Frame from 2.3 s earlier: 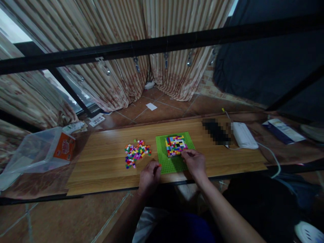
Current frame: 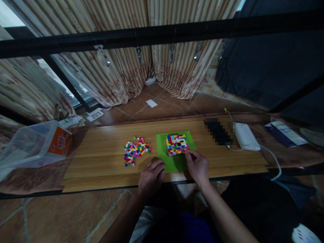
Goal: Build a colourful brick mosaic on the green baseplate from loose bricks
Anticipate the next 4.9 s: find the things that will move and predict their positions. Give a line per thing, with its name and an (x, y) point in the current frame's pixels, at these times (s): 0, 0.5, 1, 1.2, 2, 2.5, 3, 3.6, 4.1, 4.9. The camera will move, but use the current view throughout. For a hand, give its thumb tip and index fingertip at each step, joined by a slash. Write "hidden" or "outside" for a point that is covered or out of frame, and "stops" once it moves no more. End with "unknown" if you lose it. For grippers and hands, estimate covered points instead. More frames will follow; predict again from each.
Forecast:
left hand: (164, 171)/(168, 167) (164, 171)/(168, 167) (164, 171)/(168, 168) (164, 171)/(168, 168) (162, 171)/(165, 168) (160, 170)/(164, 169) (151, 159)/(149, 155) (161, 164)/(162, 165) (180, 165)/(181, 172) (170, 168)/(172, 164)
right hand: (187, 152)/(184, 152) (186, 149)/(186, 152) (185, 149)/(185, 152) (189, 149)/(187, 154) (169, 169)/(169, 170) (168, 172)/(166, 171) (168, 172)/(166, 171) (172, 169)/(168, 165) (183, 168)/(179, 165) (188, 151)/(185, 150)

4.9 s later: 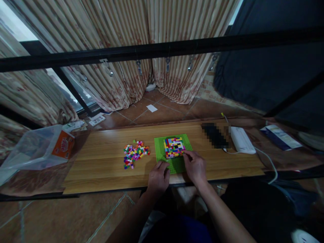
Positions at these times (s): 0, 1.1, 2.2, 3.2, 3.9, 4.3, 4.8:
small white brick: hidden hidden hidden hidden hidden (160, 173) (170, 173)
left hand: (168, 171)/(170, 167) (168, 171)/(171, 168) (169, 170)/(172, 172) (152, 171)/(154, 170) (133, 169)/(134, 170) (158, 177)/(158, 179) (172, 176)/(172, 177)
right hand: (185, 154)/(182, 152) (183, 152)/(183, 153) (182, 152)/(183, 153) (179, 163)/(179, 163) (177, 164)/(177, 164) (164, 174)/(159, 171) (173, 175)/(171, 174)

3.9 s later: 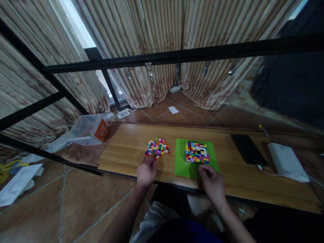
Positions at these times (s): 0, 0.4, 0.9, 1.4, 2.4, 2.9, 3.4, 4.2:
small purple brick: hidden hidden (186, 173) (190, 172) (179, 164) stops
small white brick: hidden (182, 171) (192, 174) (197, 174) (216, 164) (206, 158) stops
left hand: (154, 162)/(155, 163) (179, 174)/(178, 176) (194, 177)/(194, 179) (198, 176)/(196, 178) (180, 166)/(181, 165) stops
right hand: (199, 168)/(198, 167) (186, 173)/(181, 169) (195, 177)/(192, 175) (201, 177)/(198, 178) (217, 166)/(213, 164) (210, 160)/(208, 159) stops

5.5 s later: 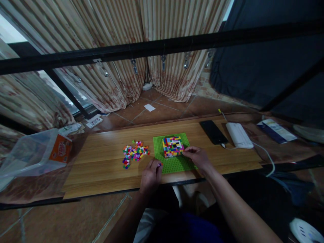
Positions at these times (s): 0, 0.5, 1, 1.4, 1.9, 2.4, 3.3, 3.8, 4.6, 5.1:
small purple brick: (160, 165) (161, 164) (160, 166) (160, 166) (161, 165) (161, 165) (161, 165) (160, 165) (165, 171) (167, 172)
small orange brick: hidden hidden (162, 166) (170, 166) (190, 156) (186, 151) (184, 151) (183, 151) hidden hidden
left hand: (161, 167)/(162, 166) (161, 167)/(163, 164) (160, 168)/(161, 169) (160, 168)/(161, 169) (160, 167)/(161, 168) (160, 167)/(161, 168) (161, 167)/(161, 168) (160, 167)/(161, 168) (165, 173)/(165, 172) (168, 173)/(168, 174)
right hand: (182, 152)/(184, 152) (173, 164)/(171, 162) (163, 167)/(161, 169) (171, 166)/(171, 167) (190, 157)/(189, 155) (186, 153)/(185, 153) (187, 153)/(184, 153) (187, 156)/(183, 153) (167, 173)/(165, 173) (169, 175)/(168, 172)

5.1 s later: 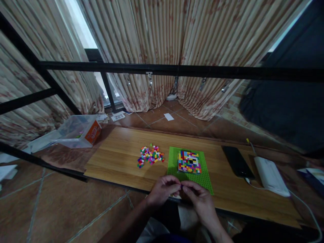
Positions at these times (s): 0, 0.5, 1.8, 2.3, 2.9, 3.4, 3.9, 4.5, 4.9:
small purple brick: (181, 185) (197, 177) (192, 151) (181, 149) (180, 150) (181, 151) hidden hidden hidden
small lime green brick: hidden (152, 144) (152, 144) (152, 144) (152, 144) (152, 144) (150, 145) (176, 163) (189, 165)
left hand: (183, 186)/(181, 187) (176, 153)/(178, 155) (180, 151)/(182, 151) (176, 153)/(181, 149) (178, 150)/(183, 152) (176, 152)/(180, 152) (147, 145)/(151, 142) (175, 161)/(174, 164) (191, 165)/(185, 173)
right hand: (183, 188)/(181, 185) (199, 179)/(196, 175) (196, 153)/(191, 150) (184, 150)/(181, 149) (182, 151)/(180, 151) (183, 151)/(180, 151) (197, 159)/(196, 159) (191, 171)/(188, 164) (189, 169)/(186, 170)

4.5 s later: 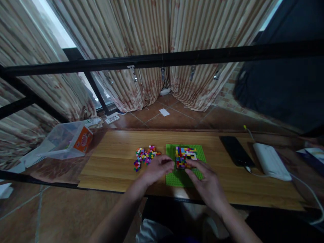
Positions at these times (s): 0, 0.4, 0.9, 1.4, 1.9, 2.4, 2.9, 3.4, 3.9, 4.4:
small lime green brick: (174, 162) (186, 164) (186, 146) (181, 146) (180, 147) hidden hidden hidden hidden hidden
small pink brick: hidden hidden hidden hidden hidden hidden hidden hidden (170, 165) (184, 184)
small red brick: hidden hidden hidden hidden hidden hidden hidden hidden (168, 166) (189, 186)
left hand: (172, 161)/(172, 164) (188, 164)/(183, 173) (173, 144)/(175, 147) (180, 145)/(180, 150) (180, 146)/(181, 149) (154, 145)/(158, 142) (147, 149)/(153, 147) (148, 146)/(151, 146) (168, 167)/(169, 168) (191, 191)/(190, 190)
right hand: (189, 170)/(186, 163) (187, 168)/(184, 169) (188, 147)/(185, 147) (183, 148)/(180, 148) (183, 148)/(180, 148) (189, 150)/(187, 148) (195, 159)/(193, 158) (213, 164)/(210, 162) (224, 168)/(221, 163) (196, 192)/(191, 189)

